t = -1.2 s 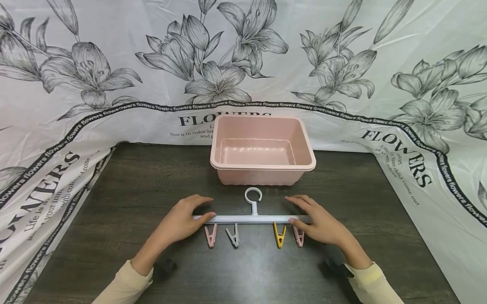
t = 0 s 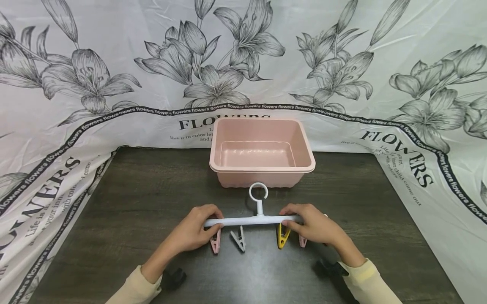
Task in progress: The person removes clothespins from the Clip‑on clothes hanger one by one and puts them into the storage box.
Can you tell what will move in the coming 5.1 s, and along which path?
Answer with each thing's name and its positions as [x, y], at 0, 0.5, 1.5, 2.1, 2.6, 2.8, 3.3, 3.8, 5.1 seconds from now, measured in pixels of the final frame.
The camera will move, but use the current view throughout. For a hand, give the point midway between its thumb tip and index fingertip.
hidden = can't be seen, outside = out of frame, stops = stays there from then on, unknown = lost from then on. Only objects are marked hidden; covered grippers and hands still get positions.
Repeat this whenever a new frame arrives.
white clip-on clothes hanger: [260, 220] [268, 216] [278, 205] [283, 202] [290, 199] [293, 197] [300, 197] [299, 196] [299, 205]
pale yellow clothespin: hidden hidden hidden [211, 211] [216, 200] [219, 197] [223, 194] [222, 195] [214, 195]
pink clothespin: [215, 242] [220, 237] [227, 218] [232, 214] [238, 206] [241, 203] [246, 202] [245, 201] [245, 207]
left hand: [221, 225] [225, 219] [233, 204] [221, 191] [206, 188] [208, 189] [222, 192] [225, 193] [219, 202]
right hand: [279, 222] [279, 221] [286, 212] [290, 208] [297, 204] [299, 204] [304, 202] [301, 203] [301, 214]

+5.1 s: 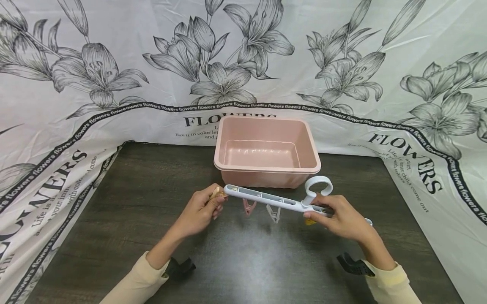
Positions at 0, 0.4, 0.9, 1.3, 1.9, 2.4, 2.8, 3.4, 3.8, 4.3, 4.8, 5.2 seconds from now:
pale yellow clothespin: [218, 193] [218, 193] [214, 195] [216, 194] [212, 197] [212, 196] [205, 187] [205, 170] [210, 161] [220, 148] [227, 136] [235, 132]
left hand: [223, 200] [225, 199] [223, 197] [224, 200] [220, 201] [216, 202] [209, 192] [208, 175] [213, 163] [221, 154] [223, 144] [233, 137]

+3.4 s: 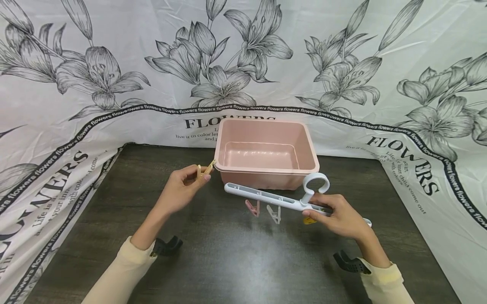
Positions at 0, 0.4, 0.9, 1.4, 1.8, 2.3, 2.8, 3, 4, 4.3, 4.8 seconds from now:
pale yellow clothespin: [205, 171] [210, 161] [220, 148] [227, 137] [235, 133] [244, 132] [248, 158] stops
left hand: [208, 175] [213, 164] [221, 155] [223, 145] [233, 138] [241, 132] [236, 133] [232, 137] [227, 158] [222, 166] [226, 185]

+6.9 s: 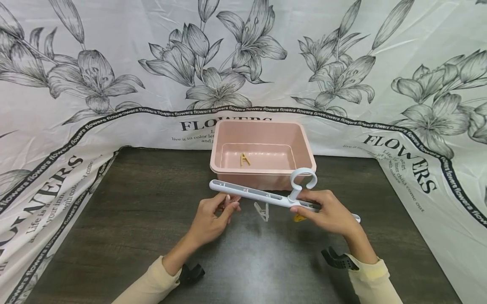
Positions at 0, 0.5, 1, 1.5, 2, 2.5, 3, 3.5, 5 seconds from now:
pink clothespin: [230, 203] [231, 202] [228, 203] [227, 201] [227, 199] [228, 200] [230, 201] [228, 200] [223, 193]
left hand: [233, 207] [236, 206] [234, 204] [232, 203] [233, 202] [234, 205] [236, 206] [236, 202] [232, 194]

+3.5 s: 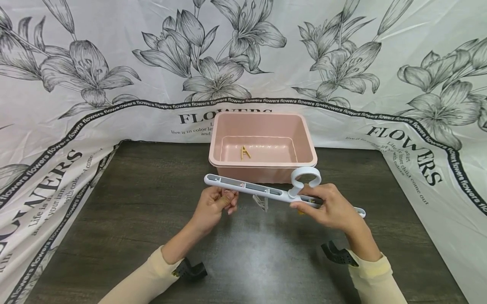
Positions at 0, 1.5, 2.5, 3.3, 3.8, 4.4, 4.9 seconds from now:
pink clothespin: [226, 194] [221, 188] [224, 191] [229, 186] [230, 183] [226, 181] [225, 184]
left hand: [234, 196] [230, 188] [228, 195] [232, 190] [236, 183] [231, 182] [231, 186]
right hand: [292, 206] [287, 207] [290, 207] [291, 205] [296, 199] [304, 203] [302, 205]

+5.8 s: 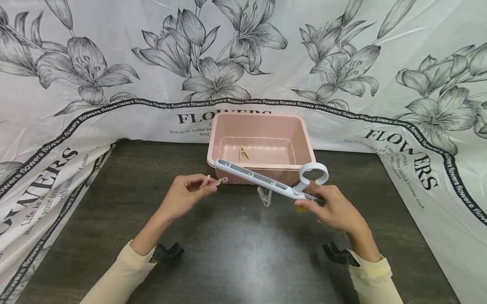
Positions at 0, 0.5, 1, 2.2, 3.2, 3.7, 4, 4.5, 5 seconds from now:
pink clothespin: [211, 183] [201, 168] [204, 155] [221, 136] [260, 154] [280, 163] stops
left hand: [214, 188] [204, 172] [207, 159] [222, 140] [234, 128] [231, 130] [227, 134] [221, 143] [222, 157]

